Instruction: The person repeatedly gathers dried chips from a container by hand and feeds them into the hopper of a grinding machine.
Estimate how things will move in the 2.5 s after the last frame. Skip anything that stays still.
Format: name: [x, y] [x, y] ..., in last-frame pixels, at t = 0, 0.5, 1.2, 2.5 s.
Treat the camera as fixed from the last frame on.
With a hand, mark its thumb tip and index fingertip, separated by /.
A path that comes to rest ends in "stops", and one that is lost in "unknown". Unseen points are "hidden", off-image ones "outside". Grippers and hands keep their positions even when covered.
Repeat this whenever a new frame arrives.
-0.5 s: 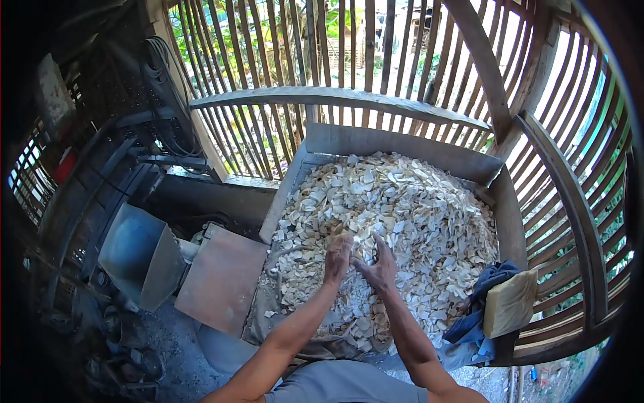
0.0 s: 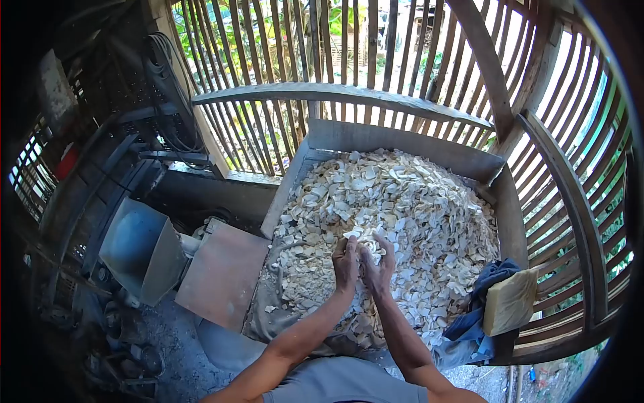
handful of dried white chips: [364, 245] [364, 243] [118, 195] [122, 232]
left hand: [351, 239]/[359, 241] [351, 237]/[356, 231] [101, 194]/[107, 185] [116, 231]/[118, 232]
right hand: [362, 251]/[376, 236] [367, 246]/[373, 236] [116, 191]/[122, 177] [120, 239]/[118, 223]

